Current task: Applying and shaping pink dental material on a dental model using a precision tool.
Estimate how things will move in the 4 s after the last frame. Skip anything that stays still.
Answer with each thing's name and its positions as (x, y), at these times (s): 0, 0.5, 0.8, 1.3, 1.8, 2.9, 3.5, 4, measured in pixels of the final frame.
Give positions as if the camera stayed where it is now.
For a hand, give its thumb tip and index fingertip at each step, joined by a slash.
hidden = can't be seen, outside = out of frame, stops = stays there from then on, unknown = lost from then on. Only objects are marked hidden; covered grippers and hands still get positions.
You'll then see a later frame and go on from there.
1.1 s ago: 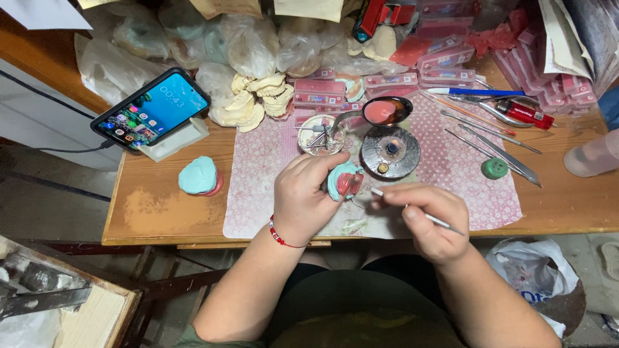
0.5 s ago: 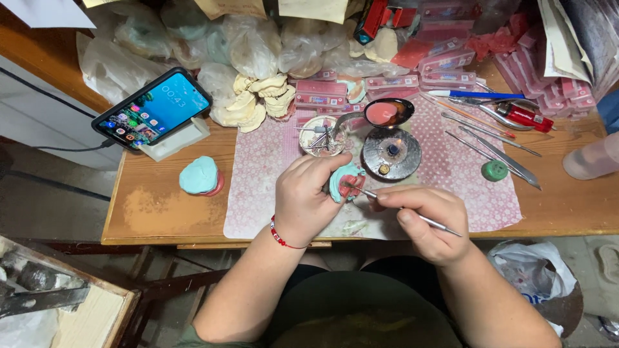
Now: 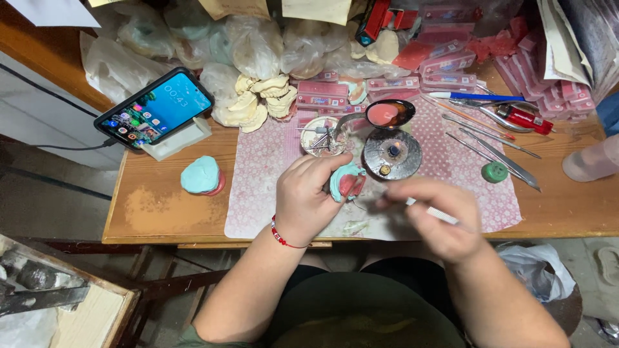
metal wax carving tool: (415, 204) (454, 131) (446, 157) (418, 180) (413, 187) (406, 205) (406, 211) (406, 215)
right hand: (407, 201)/(394, 187) (462, 122)/(449, 123) (450, 153)/(435, 151) (415, 183)/(402, 178) (410, 192)/(402, 187) (410, 210)/(389, 199) (413, 217)/(394, 207) (411, 218)/(390, 208)

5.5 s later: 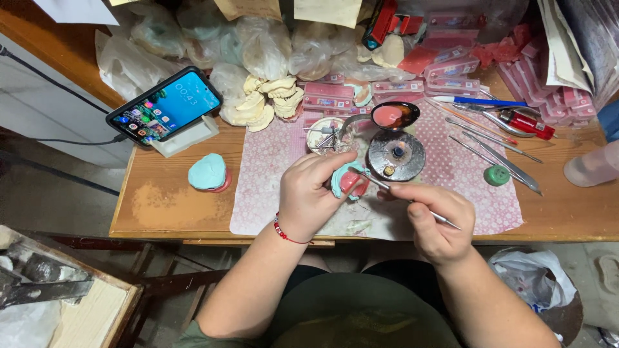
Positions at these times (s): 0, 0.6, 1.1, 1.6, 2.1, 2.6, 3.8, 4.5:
light blue dental model with pink wax: (350, 182) (350, 181) (351, 181) (351, 181) (350, 181) (350, 181) (346, 179) (330, 182)
metal wax carving tool: (406, 199) (404, 211) (406, 214) (416, 207) (413, 213) (403, 208) (475, 143) (395, 181)
left hand: (362, 176)/(357, 155) (359, 176)/(355, 154) (361, 177)/(355, 154) (359, 174)/(355, 154) (359, 174)/(355, 154) (360, 178)/(355, 155) (359, 177)/(349, 154) (340, 185)/(327, 150)
right hand: (411, 209)/(395, 194) (410, 220)/(389, 203) (410, 222)/(388, 208) (419, 218)/(398, 201) (414, 219)/(393, 202) (409, 219)/(386, 204) (478, 141)/(473, 137) (339, 212)/(379, 200)

